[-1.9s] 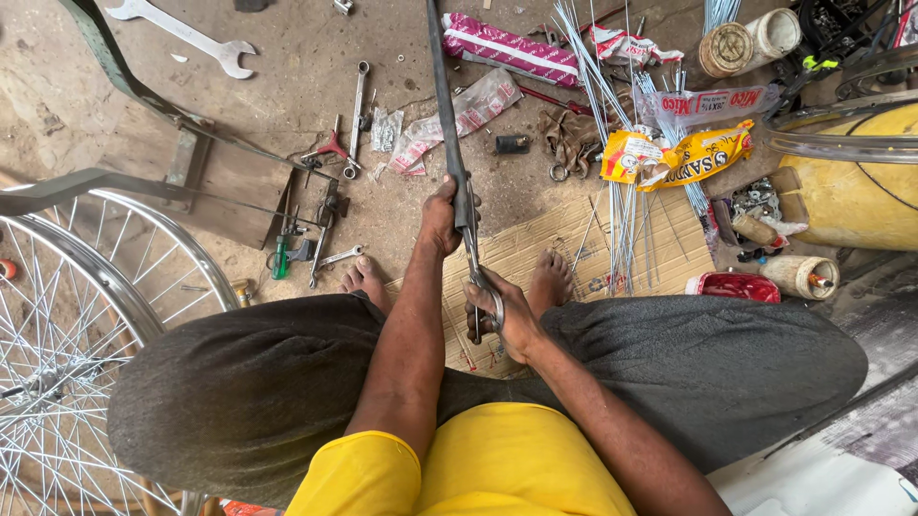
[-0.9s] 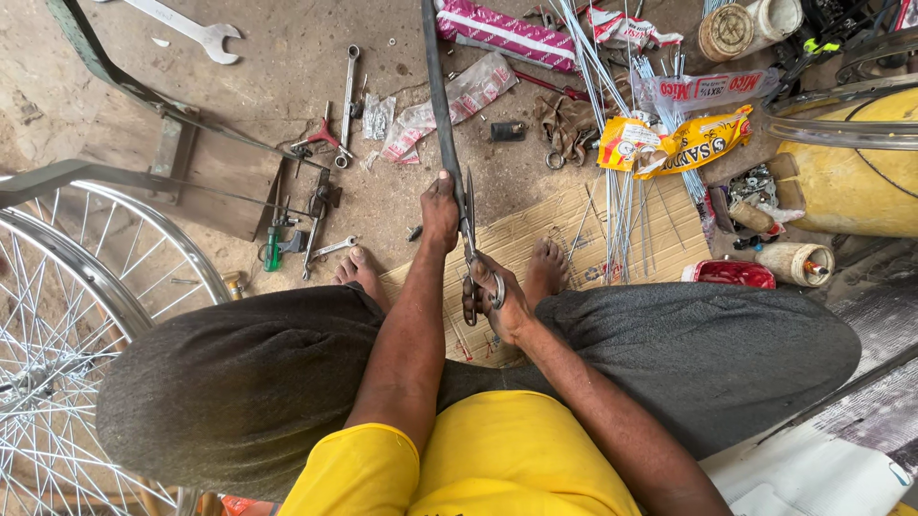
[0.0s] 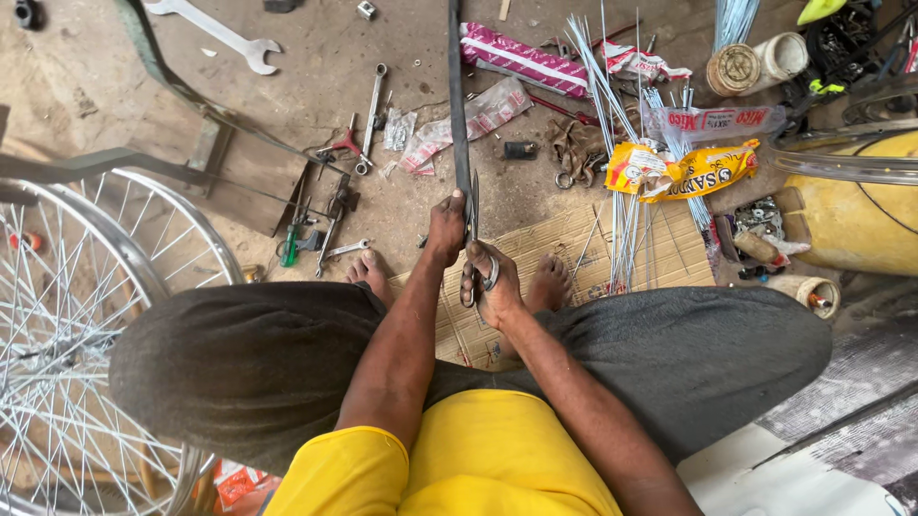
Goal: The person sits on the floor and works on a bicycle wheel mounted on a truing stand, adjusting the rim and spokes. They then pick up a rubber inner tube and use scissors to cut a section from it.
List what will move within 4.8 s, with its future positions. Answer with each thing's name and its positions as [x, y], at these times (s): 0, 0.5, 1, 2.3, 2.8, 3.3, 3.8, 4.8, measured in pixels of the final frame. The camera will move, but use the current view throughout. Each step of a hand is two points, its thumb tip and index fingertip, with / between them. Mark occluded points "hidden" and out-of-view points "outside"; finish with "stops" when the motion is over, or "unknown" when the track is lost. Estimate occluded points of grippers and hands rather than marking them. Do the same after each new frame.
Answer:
large metal scissors: [475, 244] [459, 231] [455, 239] [472, 229] [461, 241] [468, 244] [474, 218] [440, 212]
black rubber inner tube: [459, 122] [447, 129] [453, 132] [474, 147] [464, 135] [481, 141] [471, 140] [436, 113]
left hand: [460, 190]/[471, 207] [447, 204]/[457, 224] [442, 212]/[451, 233] [428, 205]/[431, 223] [451, 168]/[463, 188] [464, 168]/[474, 190] [461, 185]/[465, 211] [421, 196]/[437, 209]
right hand: [475, 247]/[467, 250] [459, 236]/[452, 235] [453, 234]/[447, 233] [460, 235]/[457, 218] [452, 254]/[452, 239] [454, 249]/[458, 232] [469, 224]/[461, 218] [468, 239]/[447, 210]

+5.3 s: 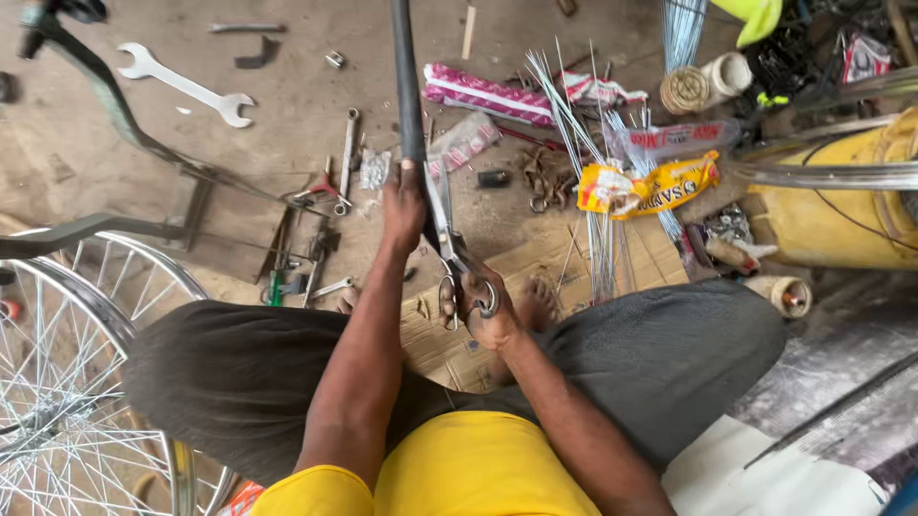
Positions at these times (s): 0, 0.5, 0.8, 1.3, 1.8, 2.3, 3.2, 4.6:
large metal scissors: [449, 249] [461, 278] [454, 285] [453, 289] [461, 259] [460, 250] [445, 50] outside
black rubber inner tube: [412, 129] [428, 154] [414, 159] [423, 165] [452, 169] [447, 155] [418, 138] [407, 120]
left hand: [420, 166]/[432, 178] [409, 189]/[416, 192] [402, 187]/[409, 186] [409, 187]/[416, 190] [440, 203]/[450, 216] [439, 211]/[449, 221] [404, 227]/[413, 236] unknown
right hand: [481, 279]/[454, 247] [480, 300]/[458, 274] [476, 307]/[453, 282] [475, 316]/[453, 289] [471, 271]/[457, 248] [464, 273]/[453, 241] [444, 77]/[440, 56] outside

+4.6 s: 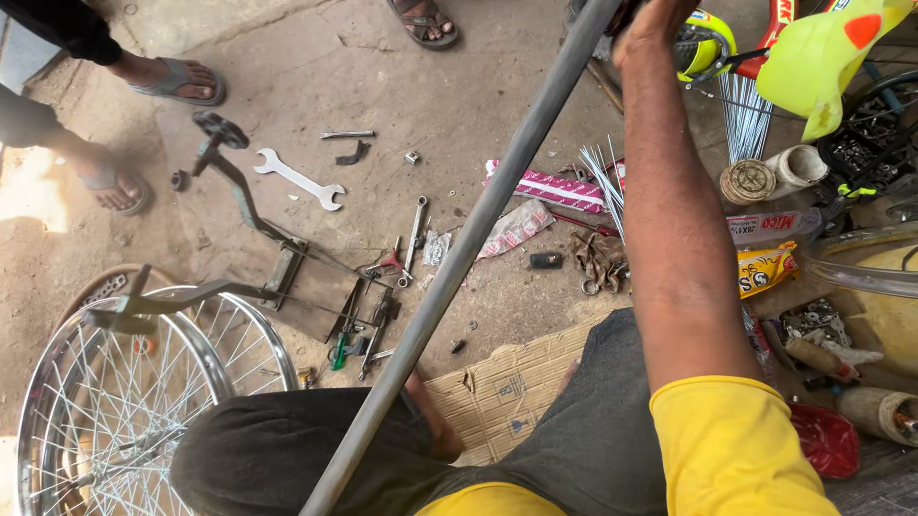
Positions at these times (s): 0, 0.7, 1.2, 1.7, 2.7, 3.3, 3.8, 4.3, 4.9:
large metal scissors: [620, 17] [628, 68] [433, 341] [446, 359] [487, 343] [520, 335] [478, 361] [464, 385] [496, 364]
black rubber inner tube: [466, 251] [503, 258] [399, 260] [420, 289] [477, 313] [522, 260] [464, 290] [449, 275] [494, 280]
right hand: outside [616, 66]/[641, 20] [438, 389]/[445, 325] [431, 436]/[456, 346] [455, 420]/[484, 334] [508, 418]/[515, 335] [457, 454]/[481, 355] [449, 476]/[467, 368] [459, 452]/[495, 348]

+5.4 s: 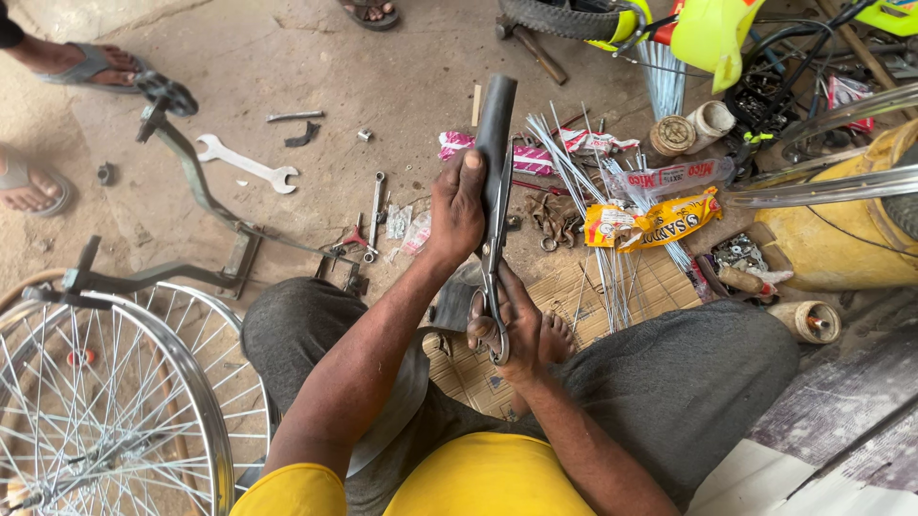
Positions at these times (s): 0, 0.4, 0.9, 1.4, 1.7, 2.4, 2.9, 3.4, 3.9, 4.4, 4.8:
large metal scissors: [493, 258] [505, 244] [521, 228] [532, 213] [584, 197] [613, 131] [562, 132] [605, 126] [595, 131] [612, 136] [644, 123]
black rubber inner tube: [491, 186] [500, 183] [514, 178] [514, 195] [487, 206] [538, 197] [531, 199] [513, 261] [495, 270] [506, 293] [467, 268]
left hand: [473, 163]/[494, 177] [489, 170]/[500, 186] [508, 189]/[508, 209] [506, 206]/[506, 220] [476, 180]/[492, 199] [508, 239]/[499, 228] [387, 233]/[407, 228] [343, 480]/[280, 430] [339, 463]/[300, 414] [298, 348]/[281, 329] unknown
right hand: [472, 323]/[493, 253] [494, 320]/[499, 247] [525, 293]/[514, 226] [547, 258]/[541, 212] [555, 234]/[560, 200] [570, 168]/[606, 112] [526, 219]/[551, 174] [562, 209]/[594, 158] [553, 218]/[583, 156] [558, 216]/[598, 151] [563, 213]/[618, 162]

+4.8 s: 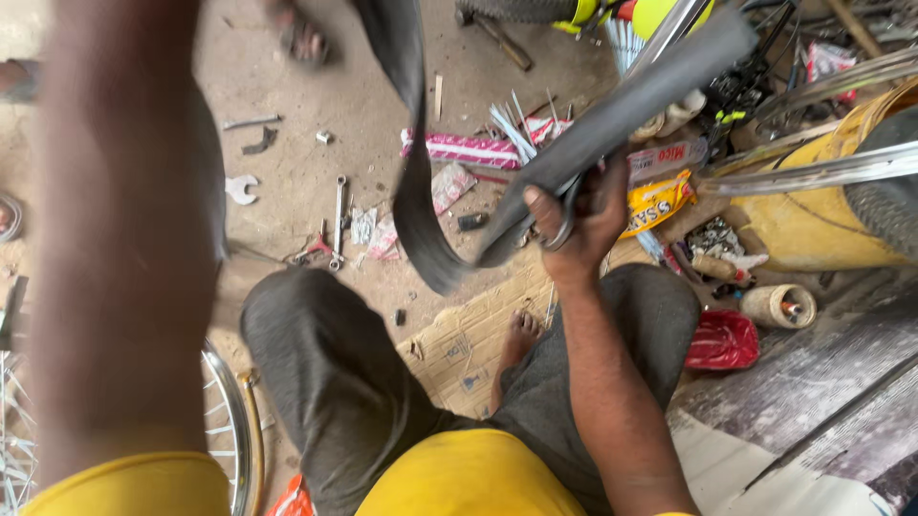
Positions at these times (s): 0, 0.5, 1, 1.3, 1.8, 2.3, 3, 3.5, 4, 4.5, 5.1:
large metal scissors: [610, 107] [503, 196] [484, 179] [490, 238] [438, 270] [430, 270] [429, 270] [434, 277] stops
black rubber inner tube: [438, 265] [445, 160] [364, 131] [359, 119] [389, 137] [382, 148] [383, 147] [385, 161] [390, 170] [387, 167] [385, 164]
right hand: [532, 204]/[587, 149] [488, 215]/[513, 192] [482, 226]/[509, 174] [493, 289]/[482, 248] [446, 335]/[436, 270] [437, 334]/[429, 265] [439, 333]/[430, 264] [428, 340]/[430, 279] [425, 348]/[434, 282] [424, 347]/[426, 288] [429, 349]/[436, 281]

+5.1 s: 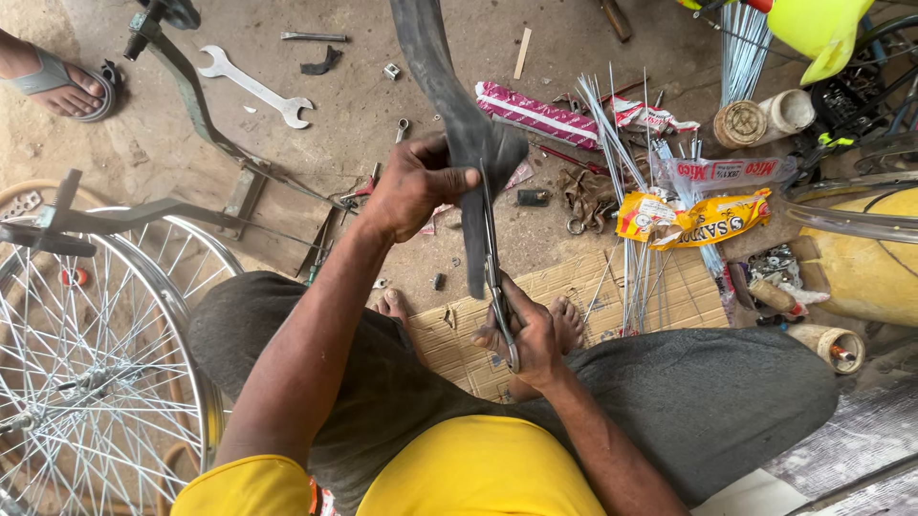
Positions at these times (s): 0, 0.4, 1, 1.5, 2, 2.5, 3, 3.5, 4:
black rubber inner tube: [470, 132] [466, 135] [467, 136] [468, 133] [472, 123] [460, 115] [460, 122] [462, 125] [471, 126]
right hand: [474, 338]/[491, 266] [476, 337]/[493, 268] [477, 340]/[495, 273] [473, 336]/[491, 270] [475, 336]/[495, 264] [474, 332]/[494, 259] [475, 331]/[492, 259] [481, 326]/[492, 258] [489, 324]/[501, 246]

